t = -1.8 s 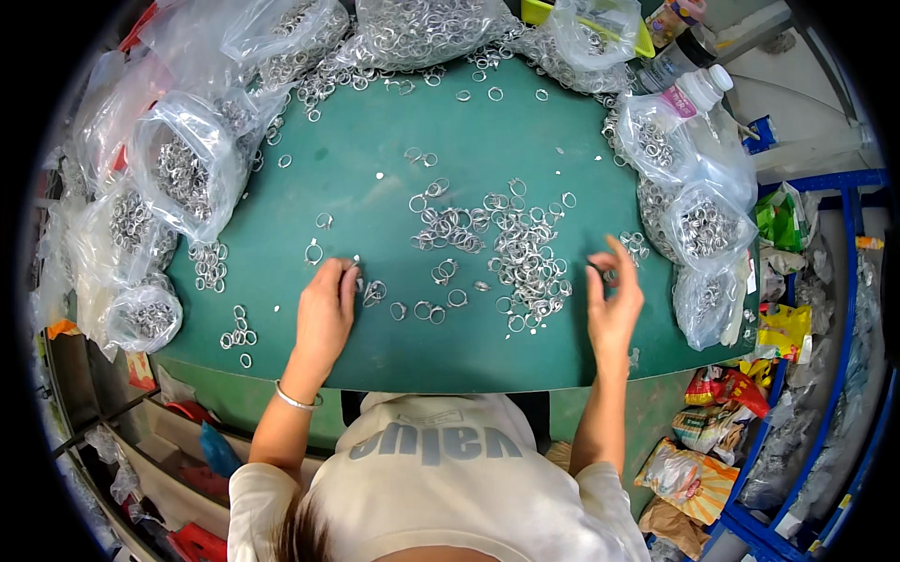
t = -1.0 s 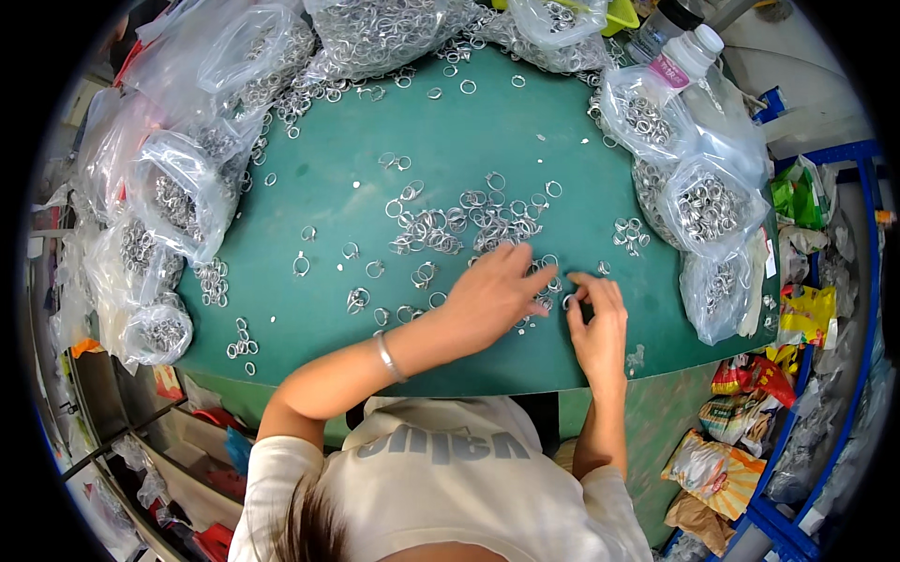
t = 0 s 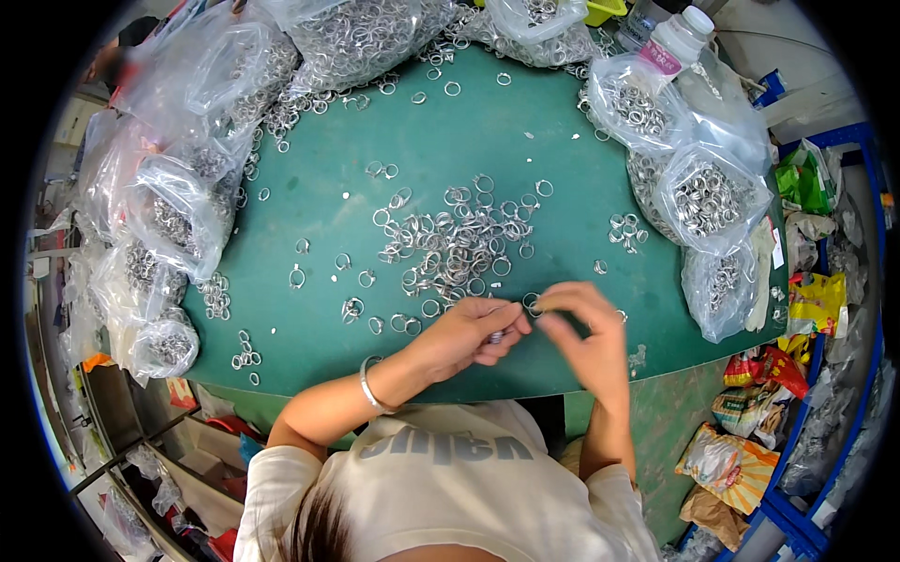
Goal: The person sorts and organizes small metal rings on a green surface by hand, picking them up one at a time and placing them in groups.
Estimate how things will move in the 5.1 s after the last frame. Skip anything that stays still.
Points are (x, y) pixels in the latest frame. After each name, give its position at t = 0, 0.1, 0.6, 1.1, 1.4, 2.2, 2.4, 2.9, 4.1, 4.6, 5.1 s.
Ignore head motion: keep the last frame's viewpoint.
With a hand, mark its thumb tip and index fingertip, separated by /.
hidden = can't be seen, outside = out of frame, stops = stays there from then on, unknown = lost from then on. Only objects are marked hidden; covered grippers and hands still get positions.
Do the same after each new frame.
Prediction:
handful of silver rings: (495, 337) (473, 350) (469, 339) (445, 354) (447, 355) (457, 317) (479, 336) (480, 343) hidden hidden hidden
left hand: (511, 306)/(526, 327) (498, 314)/(509, 338) (472, 295)/(495, 326) (457, 315)/(482, 323) (463, 325)/(480, 338) (486, 314)/(487, 308) (494, 314)/(505, 322) (491, 329)/(502, 332) outside (373, 339)/(384, 333) (367, 218)/(371, 186)
right hand: (551, 312)/(558, 294) (557, 298)/(564, 280) (499, 318)/(503, 311) (486, 303)/(494, 299) (533, 323)/(547, 300) (545, 324)/(556, 288) (538, 327)/(550, 289) (526, 330)/(535, 301) (505, 330)/(532, 281) (513, 242)/(532, 192) (502, 214)/(499, 196)

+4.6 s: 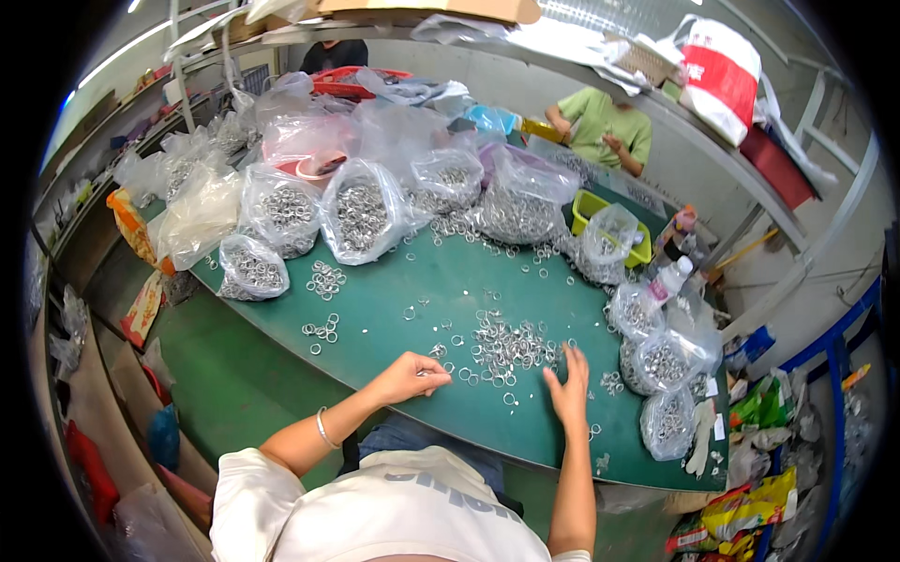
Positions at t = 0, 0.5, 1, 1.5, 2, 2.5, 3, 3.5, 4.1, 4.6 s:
silver ring: hidden hidden hidden hidden (540, 372) (581, 374) hidden hidden hidden hidden
left hand: (444, 377)/(450, 379) (470, 314)/(484, 298) (460, 344)/(473, 338) (447, 368)/(466, 360) (462, 362)/(474, 354) (475, 349)/(482, 339) (467, 355)/(473, 342) (474, 341)/(481, 322) (478, 338)/(478, 326) (466, 370)/(470, 344)
right hand: (544, 372)/(566, 346) (545, 351)/(548, 340) (548, 401)/(544, 384) (545, 390)/(549, 378) (535, 376)/(536, 369) (576, 373)/(570, 368) (665, 346)/(666, 340) (526, 368)/(537, 338) (513, 324)/(515, 305) (678, 379)/(690, 369)

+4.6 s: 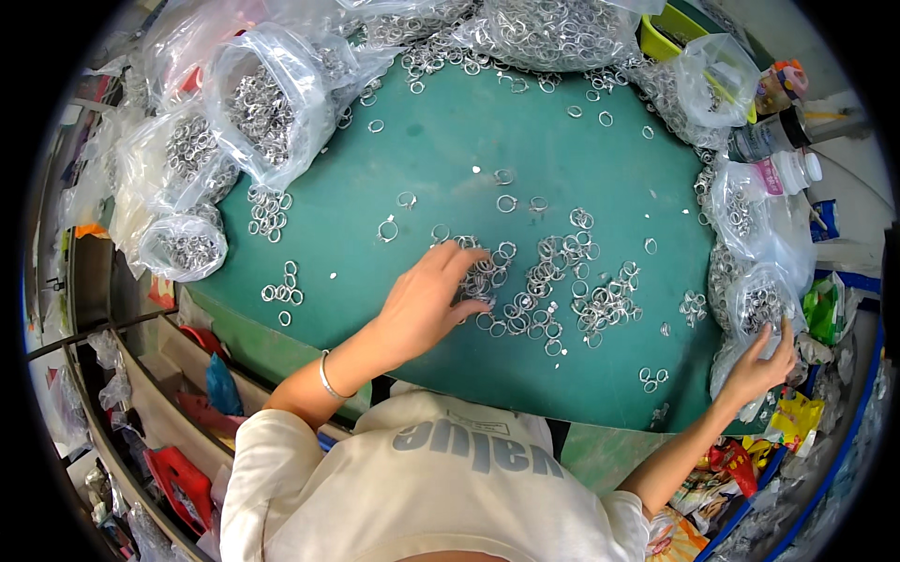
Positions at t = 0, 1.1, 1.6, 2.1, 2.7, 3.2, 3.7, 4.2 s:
bunch of silver rings: hidden (452, 316) (452, 325) (457, 329) (464, 334) (458, 329) (487, 327) hidden
tangled silver rings: hidden (507, 295) (519, 304) (513, 314) (510, 324) stops
left hand: (484, 303)/(485, 261) (480, 305)/(489, 293) (485, 313)/(493, 300) (482, 331)/(497, 323) (489, 345)/(492, 334) (488, 338)/(492, 324) (493, 342)/(511, 306) (496, 337)/(499, 322)
right hand: (770, 325)/(786, 320) (508, 309)/(512, 284) (534, 303)/(531, 287) (526, 313)/(518, 296) (519, 333)/(523, 312) (522, 334)/(527, 305) (527, 332)/(529, 303) (515, 336)/(513, 316)

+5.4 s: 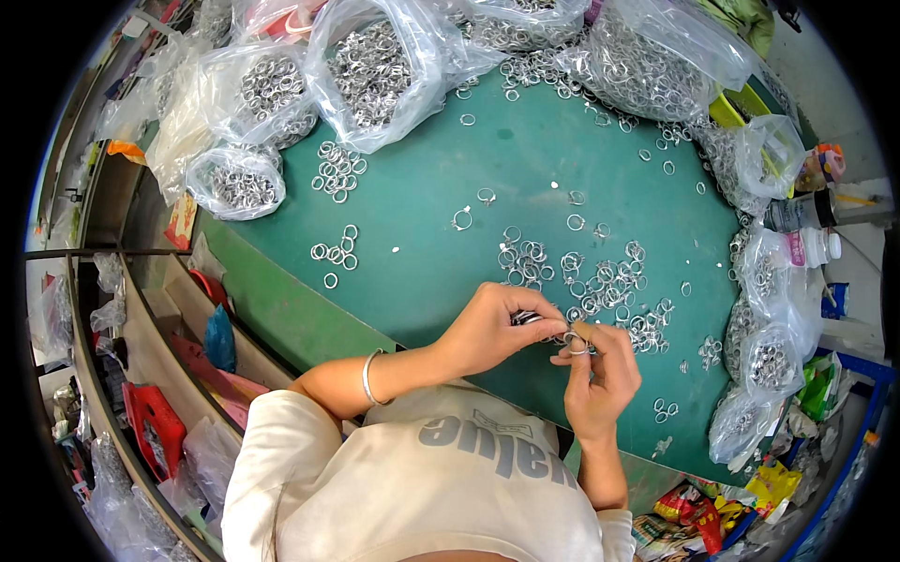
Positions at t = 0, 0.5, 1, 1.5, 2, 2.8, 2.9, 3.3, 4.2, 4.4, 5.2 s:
bunch of silver rings: (525, 319) (508, 290) (534, 311) (531, 322) (532, 329) (519, 339) (519, 339) (515, 347) (513, 351) (519, 344) (523, 347)
tangled silver rings: (571, 337) (598, 338) (575, 319) (568, 328) (568, 329) (565, 327) (565, 327) (564, 335) (562, 352) (560, 361) (564, 364)
left hand: (556, 329)/(557, 324) (536, 294)/(541, 283) (561, 321)/(571, 308) (553, 337)/(559, 316) (550, 348)/(550, 329) (550, 342)/(549, 328) (549, 342)/(549, 328) (550, 346)/(563, 317) (551, 341)/(554, 342) (548, 354)/(550, 362) (557, 355)/(556, 360)
right hand: (575, 340)/(576, 323) (591, 337)/(587, 322) (578, 325)/(583, 300) (576, 333)/(583, 320) (571, 339)/(578, 321) (564, 346)/(576, 328) (564, 346)/(574, 328) (569, 342)/(579, 329) (566, 352)/(570, 339) (565, 362)/(564, 350) (571, 366)/(575, 352)

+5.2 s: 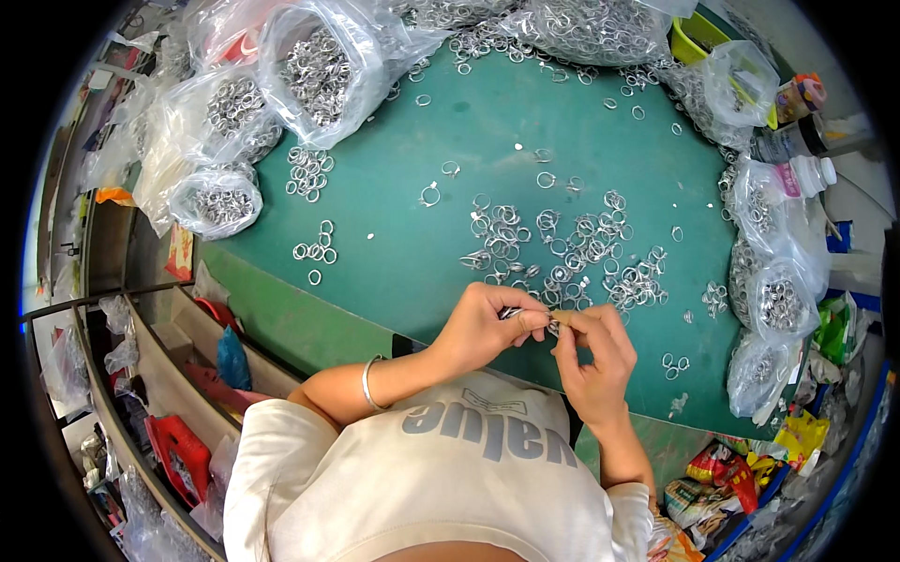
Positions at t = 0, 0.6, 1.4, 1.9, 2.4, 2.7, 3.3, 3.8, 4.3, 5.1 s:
bunch of silver rings: (508, 313) (517, 313) (530, 313) (527, 313) (536, 316) (539, 321) (536, 313) (526, 294) (505, 301) (467, 254)
silver ring: hidden hidden hidden hidden hidden hidden hidden (581, 321) (761, 201) hidden
left hand: (544, 317)/(545, 323) (520, 270)/(527, 257) (548, 292)/(553, 299) (536, 286)/(569, 295) (538, 276)/(574, 292) (539, 270)/(579, 289) (538, 276)/(577, 284) (528, 265)/(559, 263) (525, 277)/(548, 276) (499, 253)/(506, 233)
right hand: (561, 328)/(561, 311) (605, 305)/(604, 292) (581, 322)/(584, 310) (577, 319)/(583, 307) (560, 321)/(566, 307) (564, 321)/(574, 308) (552, 332)/(560, 317) (588, 322)/(597, 314) (745, 199)/(753, 197) (596, 297)/(599, 271)

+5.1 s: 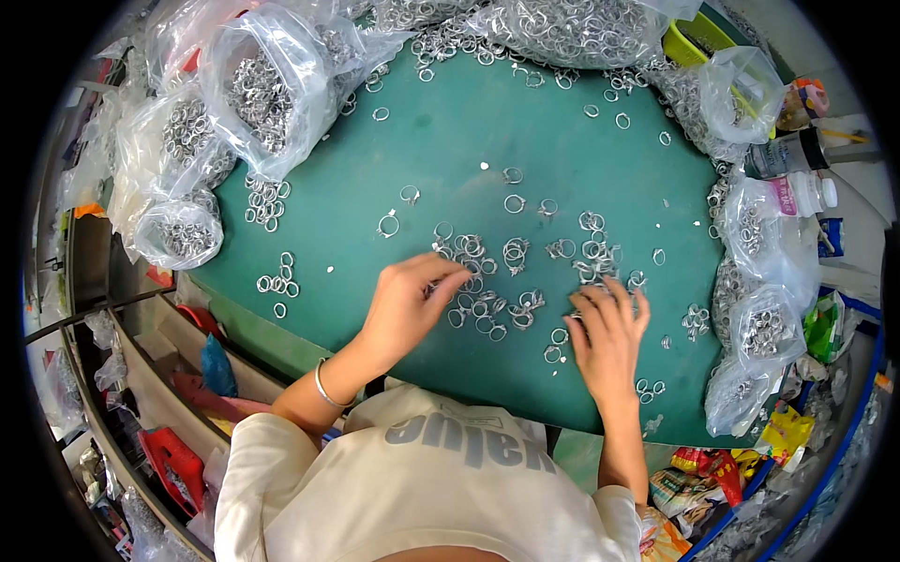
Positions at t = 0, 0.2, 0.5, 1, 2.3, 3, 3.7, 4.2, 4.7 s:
bunch of silver rings: (430, 287) hidden hidden hidden (476, 398) hidden hidden (402, 263) hidden
silver ring: hidden hidden hidden hidden hidden hidden hidden (533, 309) (582, 249)
left hand: (464, 284)/(472, 262) (485, 294)/(488, 268) (482, 279)/(484, 266) (506, 295)/(532, 287) (501, 356)/(508, 396) (450, 320)/(461, 301) (429, 273)/(434, 262) (433, 254)/(444, 240) (509, 225)/(510, 206)
right hand: (570, 322)/(573, 297) (574, 320)/(579, 300) (574, 317)/(577, 303) (598, 324)/(599, 305) (550, 363)/(556, 348) (510, 328)/(514, 300) (513, 295)/(517, 273) (534, 305)/(526, 292) (576, 254)/(575, 239)

